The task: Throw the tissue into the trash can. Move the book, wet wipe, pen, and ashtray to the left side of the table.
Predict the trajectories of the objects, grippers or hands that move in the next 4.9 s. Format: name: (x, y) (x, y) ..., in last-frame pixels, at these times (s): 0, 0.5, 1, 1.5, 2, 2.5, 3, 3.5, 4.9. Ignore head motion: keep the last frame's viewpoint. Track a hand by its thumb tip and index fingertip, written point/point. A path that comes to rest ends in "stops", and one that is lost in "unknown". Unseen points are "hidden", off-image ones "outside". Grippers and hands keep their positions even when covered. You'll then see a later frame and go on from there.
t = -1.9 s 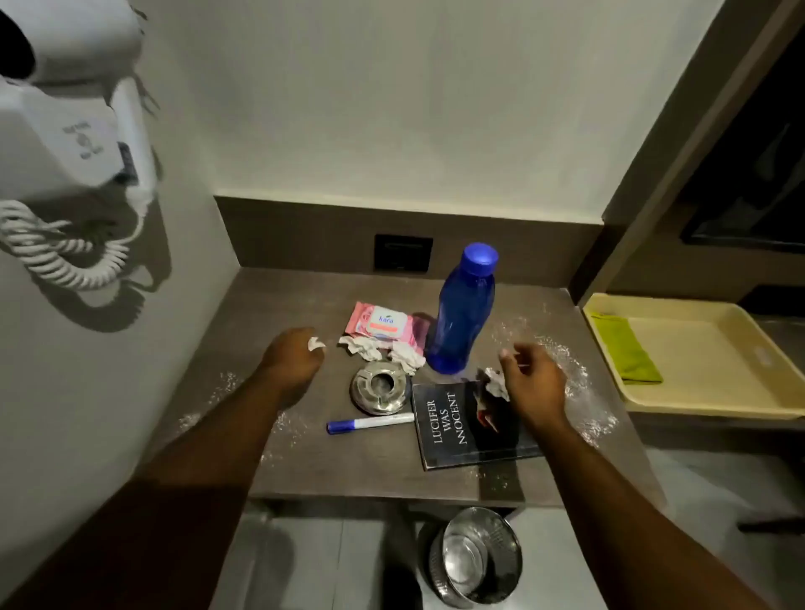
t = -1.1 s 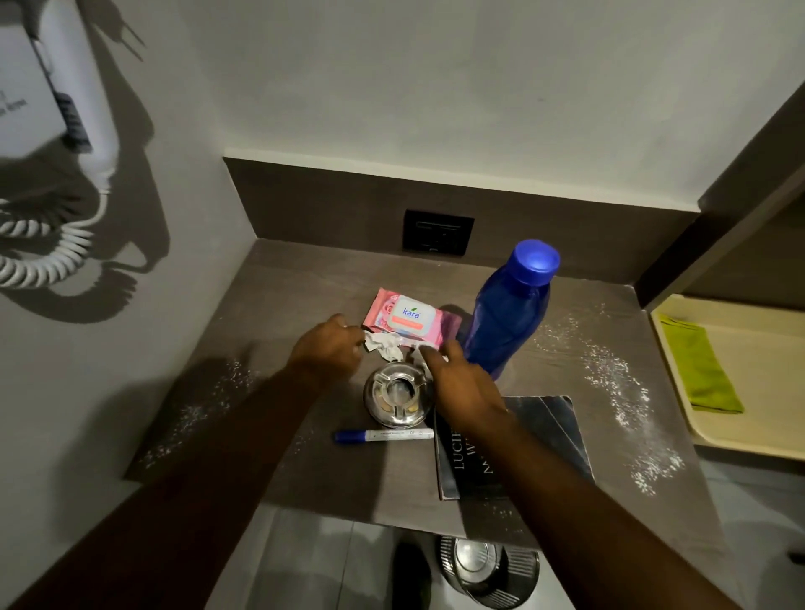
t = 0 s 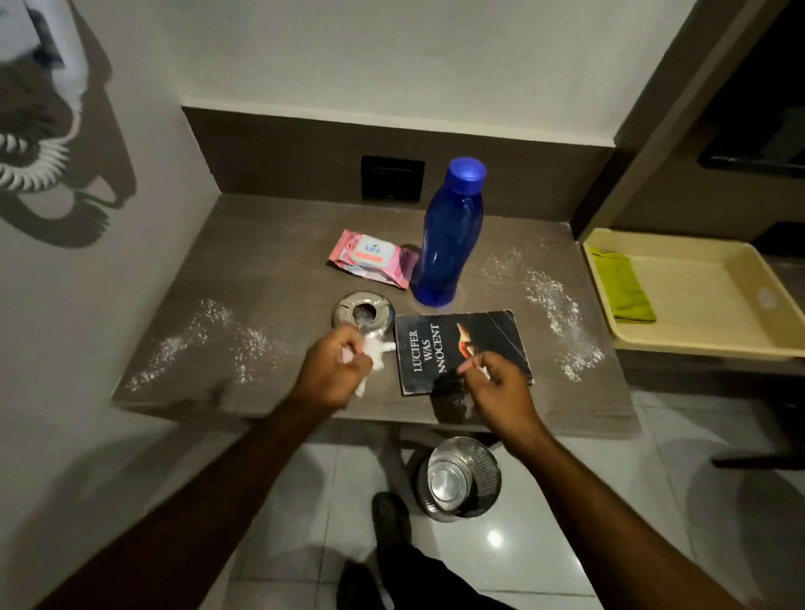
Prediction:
black paperback book: (460, 351) (460, 351) (460, 351) (460, 351) (460, 351) (456, 353) (452, 352) (481, 388) (233, 222)
left hand: (369, 361)/(374, 353) (407, 491)/(411, 517) (448, 481)/(452, 481) (445, 479)/(454, 486) (423, 456)/(409, 458) (430, 385)/(420, 386) (455, 376)/(456, 384) (462, 419)/(454, 418) (239, 276)/(232, 253)
right hand: (465, 368)/(461, 376) (513, 480)/(522, 512) (486, 458)/(474, 467) (509, 458)/(482, 468) (520, 439)/(494, 438) (483, 333)/(491, 302) (464, 349)/(476, 313) (523, 371)/(524, 386) (255, 274)/(258, 245)

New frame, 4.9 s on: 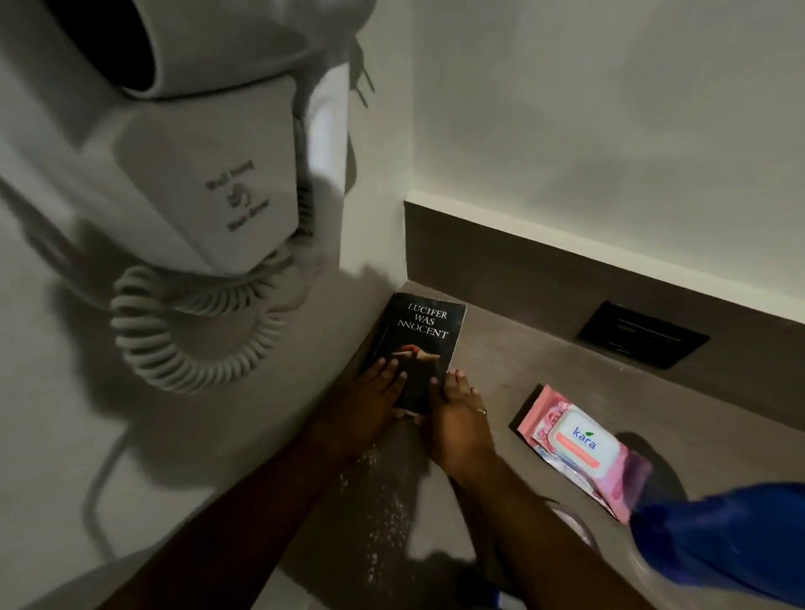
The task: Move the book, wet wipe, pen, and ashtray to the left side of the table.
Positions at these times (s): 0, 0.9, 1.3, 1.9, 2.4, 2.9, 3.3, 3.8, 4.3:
pink wet wipe pack: (584, 448) (562, 436) (578, 443) (479, 340) (413, 313) (406, 311) (394, 321) stops
white pen with blue cap: (503, 600) (503, 600) (498, 598) (488, 488) (449, 369) (435, 340) stops
round steel ashtray: (572, 524) (572, 524) (572, 524) (572, 524) (572, 524) (572, 524) (572, 524) (534, 487) (489, 335)
left hand: (400, 406)/(401, 369) (542, 453)/(570, 388) (549, 458)/(575, 403) (465, 367)/(459, 315) (421, 329)/(396, 299) (415, 322)/(396, 314) (506, 462)/(505, 464) (502, 461)/(510, 458) (461, 320)/(462, 317)
right hand: (420, 415)/(432, 373) (557, 473)/(604, 406) (519, 549)/(516, 538) (470, 461)/(479, 458) (448, 344)/(451, 353) (440, 321)/(445, 332) (563, 444)/(563, 450) (572, 476)/(568, 484) (516, 335)/(515, 341)

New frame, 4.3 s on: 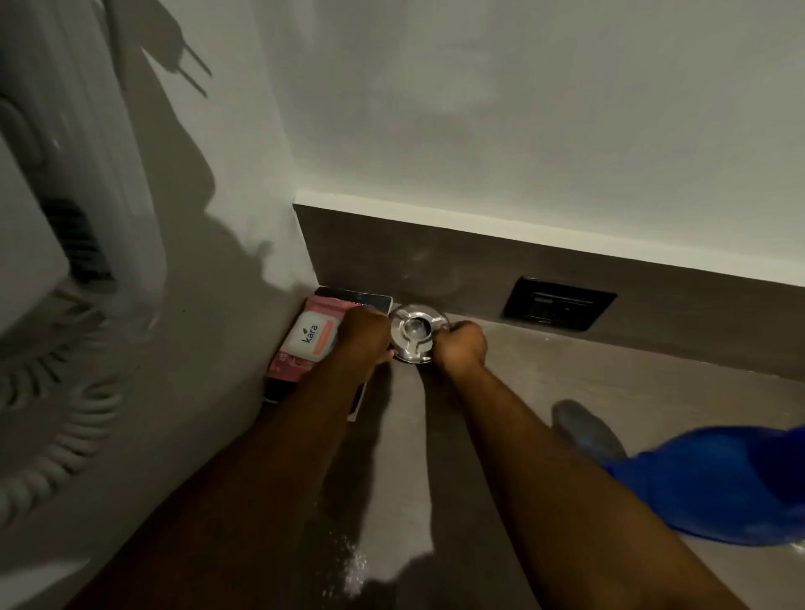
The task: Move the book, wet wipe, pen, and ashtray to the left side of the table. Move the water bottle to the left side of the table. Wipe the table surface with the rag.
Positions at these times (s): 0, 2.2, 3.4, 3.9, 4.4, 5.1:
blue water bottle: (711, 484) (389, 338) (383, 332) stops
yellow-green rag: outside outside outside outside outside (681, 508)
left hand: (384, 324)/(385, 319) (422, 390)/(380, 317) outside outside outside (674, 500)/(691, 497)
right hand: (444, 326)/(444, 332) (358, 315)/(387, 288) outside outside outside (758, 549)/(736, 499)

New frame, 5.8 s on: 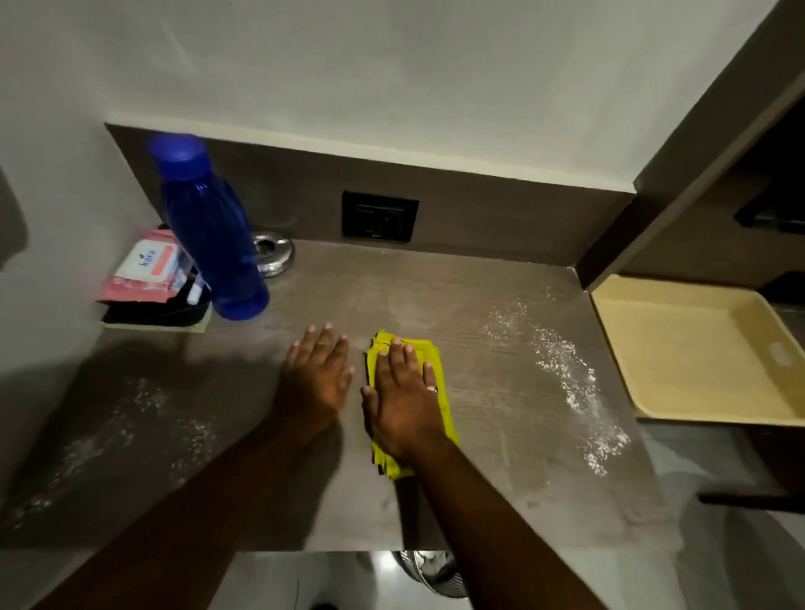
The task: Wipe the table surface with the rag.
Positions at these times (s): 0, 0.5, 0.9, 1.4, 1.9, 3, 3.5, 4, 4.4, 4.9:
yellow-green rag: (409, 402) (571, 438) (428, 480) (555, 512) (498, 338) (493, 291) (567, 316) (436, 298) (606, 408) (522, 421)
left hand: (349, 368)/(339, 345) (347, 365)/(339, 335) (351, 368)/(342, 342) (351, 367)/(341, 332) (351, 364)/(342, 336) (372, 338)/(365, 310) (367, 340)/(364, 310) (372, 342)/(368, 314) (373, 344)/(363, 318) (373, 345)/(362, 319)
right hand: (368, 386)/(383, 348) (542, 413)/(560, 385) (384, 476)/(387, 432) (512, 496)/(522, 457) (469, 328)/(476, 299) (469, 285)/(470, 260) (539, 309)/(567, 300) (402, 295)/(419, 266) (575, 391)/(600, 366) (488, 406)/(512, 372)

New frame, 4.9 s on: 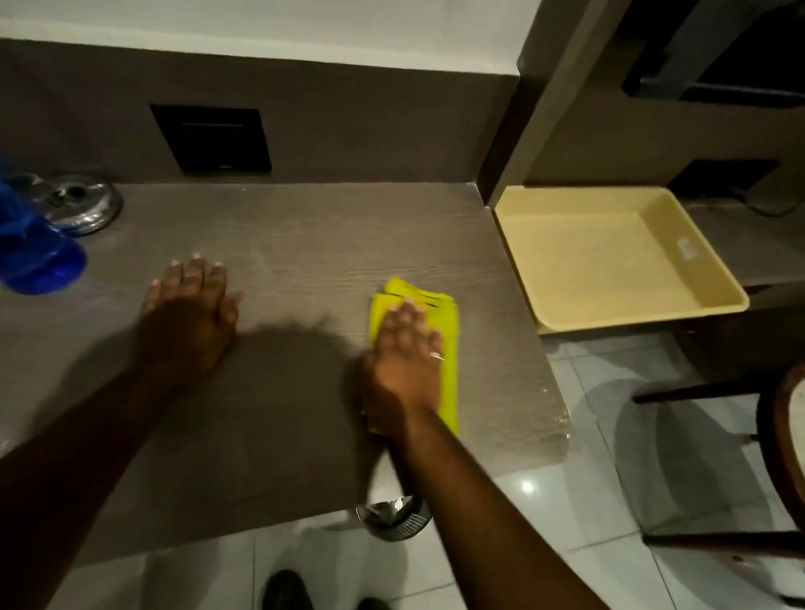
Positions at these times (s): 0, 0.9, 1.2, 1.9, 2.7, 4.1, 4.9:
yellow-green rag: (414, 358) (376, 397) (432, 369) (287, 241) (450, 208) (373, 218) (353, 217)
left hand: (229, 300)/(216, 272) (226, 297)/(213, 271) (225, 298)/(212, 273) (215, 295)/(181, 277) (218, 291)/(181, 261) (223, 294)/(182, 264) (217, 288)/(178, 254)
right hand: (373, 348)/(400, 306) (335, 388)/(358, 336) (396, 374)/(406, 323) (246, 240)/(264, 207) (431, 206)/(463, 188) (372, 211)/(400, 184) (325, 196)/(346, 204)

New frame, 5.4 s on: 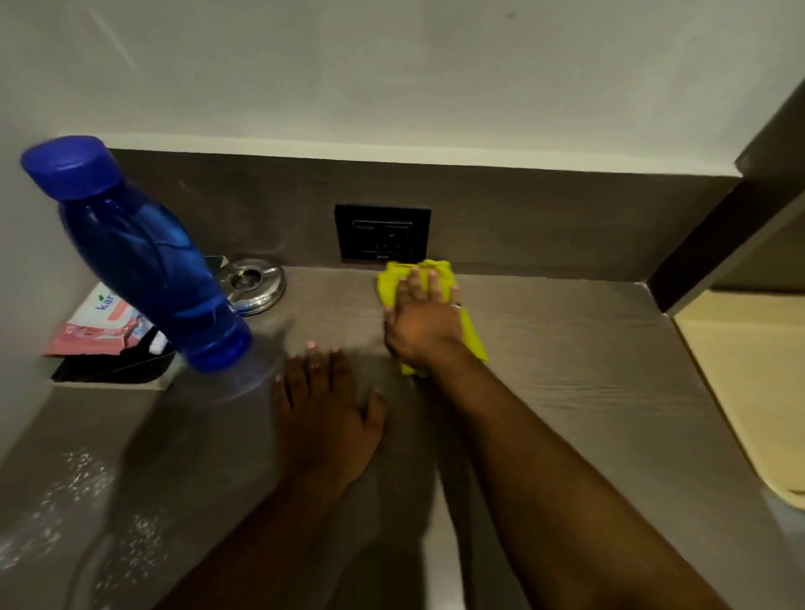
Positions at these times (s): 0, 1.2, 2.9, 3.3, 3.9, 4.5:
yellow-green rag: (428, 314) (473, 530) outside outside (0, 539) (7, 535)
left hand: (371, 394)/(334, 357) (363, 397)/(334, 367) outside/(54, 576) outside/(439, 568) (56, 557)/(38, 483) (44, 543)/(28, 462)
right hand: (388, 309)/(404, 276) (521, 495)/(512, 454) (418, 456)/(430, 419) (529, 456)/(546, 427) stops

